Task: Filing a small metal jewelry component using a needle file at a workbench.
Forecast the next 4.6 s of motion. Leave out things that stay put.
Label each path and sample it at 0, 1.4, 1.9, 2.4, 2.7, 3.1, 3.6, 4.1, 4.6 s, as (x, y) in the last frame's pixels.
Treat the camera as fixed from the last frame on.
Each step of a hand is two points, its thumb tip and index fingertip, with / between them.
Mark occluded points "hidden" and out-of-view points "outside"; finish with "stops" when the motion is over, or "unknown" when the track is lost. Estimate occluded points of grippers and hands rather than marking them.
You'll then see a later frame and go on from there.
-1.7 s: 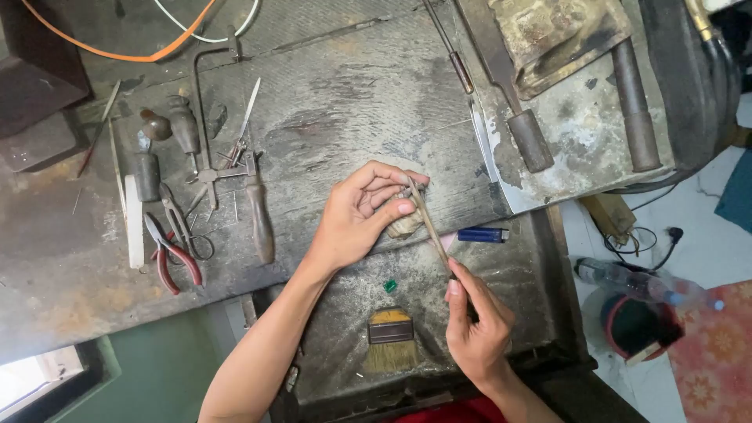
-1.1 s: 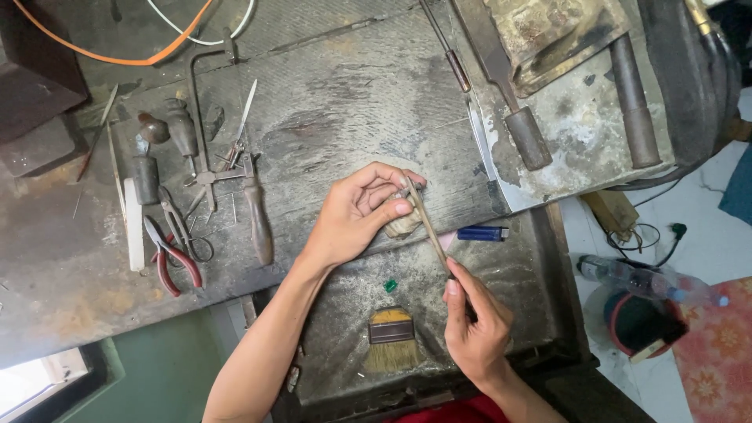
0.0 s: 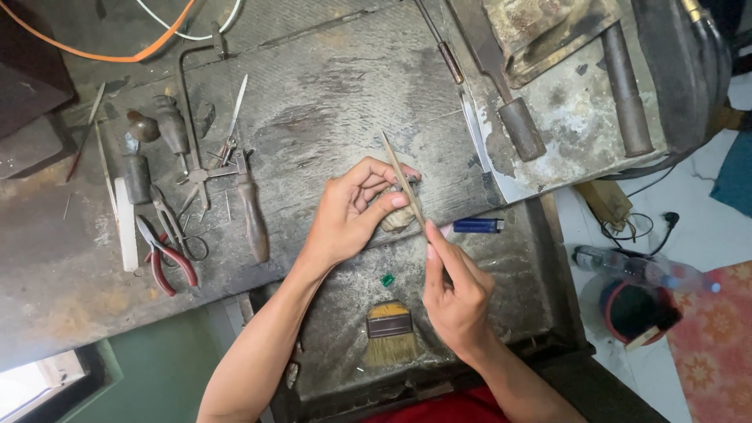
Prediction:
slim metal needle file: (409, 190) (412, 199) (409, 194) (405, 188) (418, 212) (419, 214) (410, 197) (409, 193) (413, 201)
right hand: (429, 250)/(431, 226) (430, 253)/(432, 229) (429, 252)/(430, 227) (429, 250)/(430, 224) (438, 273)/(440, 246) (438, 274)/(442, 248) (435, 262)/(435, 231) stops

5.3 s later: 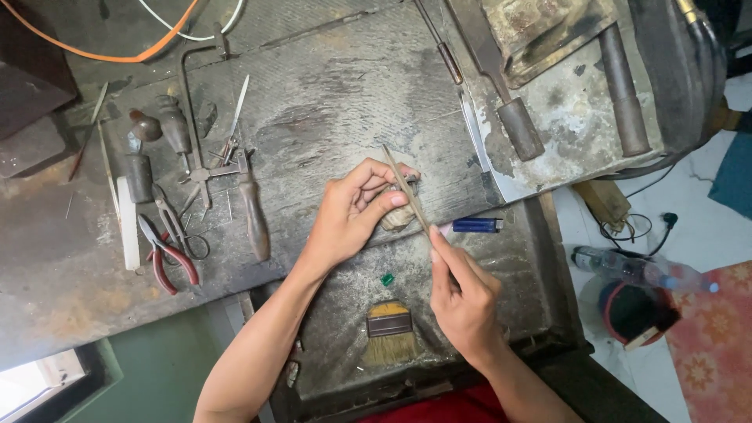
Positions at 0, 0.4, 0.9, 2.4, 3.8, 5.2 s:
slim metal needle file: (415, 203) (425, 224) (428, 179) (401, 169) stops
right hand: (434, 253)/(434, 230) (443, 269)/(439, 249) (451, 241)/(448, 215) (429, 222)/(423, 198) (429, 228)/(430, 203) (434, 225)/(426, 204)

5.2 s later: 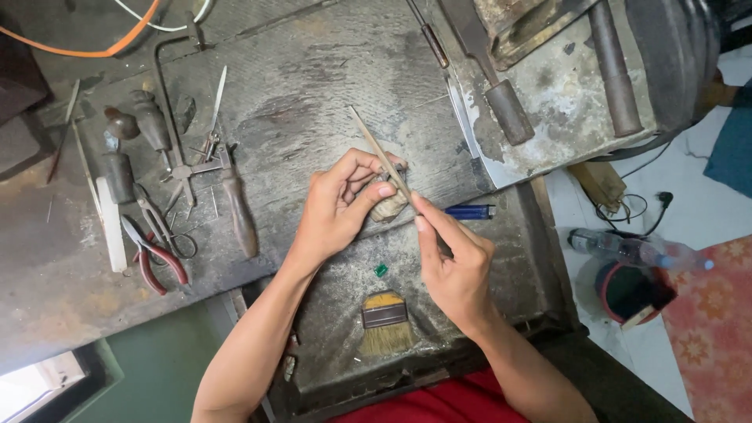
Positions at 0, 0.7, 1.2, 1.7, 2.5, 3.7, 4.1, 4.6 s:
slim metal needle file: (388, 163) (412, 206) (412, 205) (409, 204) (406, 204) (397, 173) (403, 185) (400, 178)
right hand: (422, 218)/(413, 196) (436, 262)/(441, 235) (434, 256)/(436, 232) (432, 250)/(425, 230) (424, 255)/(427, 233) (424, 236)/(420, 211) (432, 250)/(426, 224) (427, 245)/(426, 218)

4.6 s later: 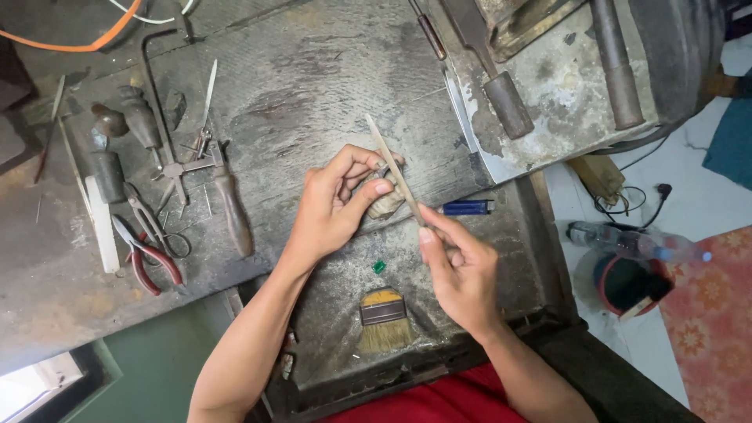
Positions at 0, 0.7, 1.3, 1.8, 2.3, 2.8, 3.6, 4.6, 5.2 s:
slim metal needle file: (396, 173) (406, 195) (411, 205) (408, 202) (402, 189) (396, 176) (462, 144) (394, 177) (382, 152)
right hand: (424, 240)/(422, 213) (426, 256)/(427, 228) (435, 257)/(430, 230) (430, 252)/(425, 227) (423, 245)/(419, 222) (420, 236)/(416, 212) (469, 227)/(473, 195) (423, 234)/(413, 211) (417, 219)/(409, 194)

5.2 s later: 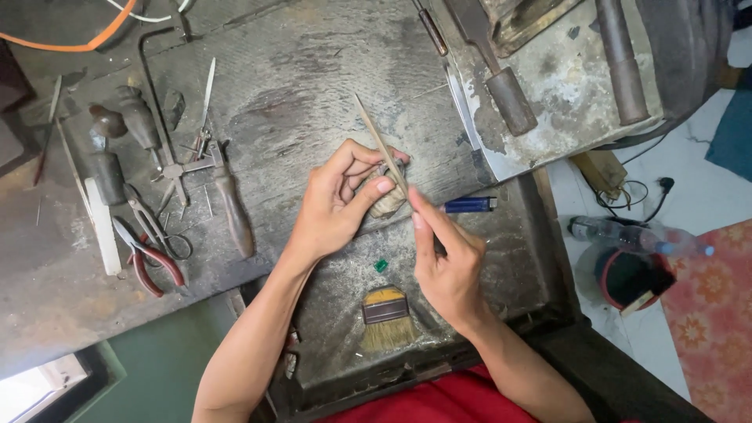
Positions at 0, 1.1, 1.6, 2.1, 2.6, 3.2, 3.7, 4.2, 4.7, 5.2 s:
slim metal needle file: (384, 152) (408, 198) (399, 167) (387, 143) (431, 163) (381, 149) (387, 155) (394, 171) (399, 183) (407, 201)
right hand: (420, 219)/(412, 193) (427, 255)/(427, 228) (423, 234)/(417, 207) (420, 217)/(411, 188) (457, 237)/(460, 203) (420, 211)/(407, 186) (425, 213)/(414, 191) (429, 229)/(418, 206) (430, 240)/(420, 218) (429, 252)/(420, 233)

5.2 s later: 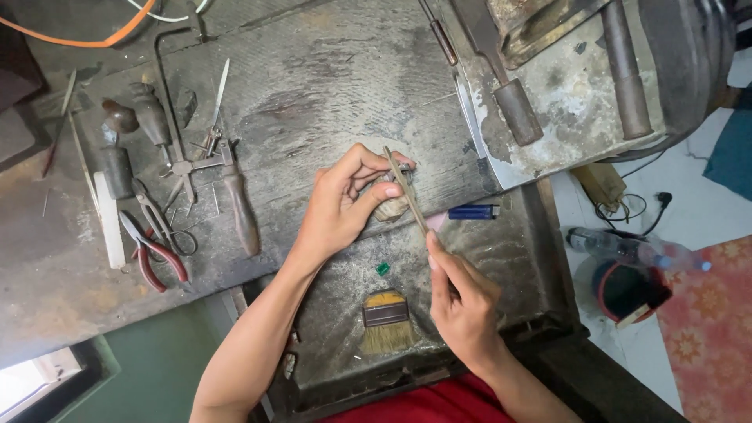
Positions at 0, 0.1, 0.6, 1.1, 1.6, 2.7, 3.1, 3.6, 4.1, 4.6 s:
slim metal needle file: (414, 206) (413, 204) (408, 193) (400, 175) (395, 165) (408, 193) (393, 164) (402, 183) (413, 203) (420, 215)
right hand: (434, 258)/(425, 238) (432, 258)/(423, 237) (428, 248)/(428, 223) (422, 238)/(423, 211) (419, 227)/(409, 204) (430, 257)/(431, 229) (419, 235)/(421, 206) (423, 249)/(424, 222) (433, 261)/(430, 237) (439, 268)/(436, 246)

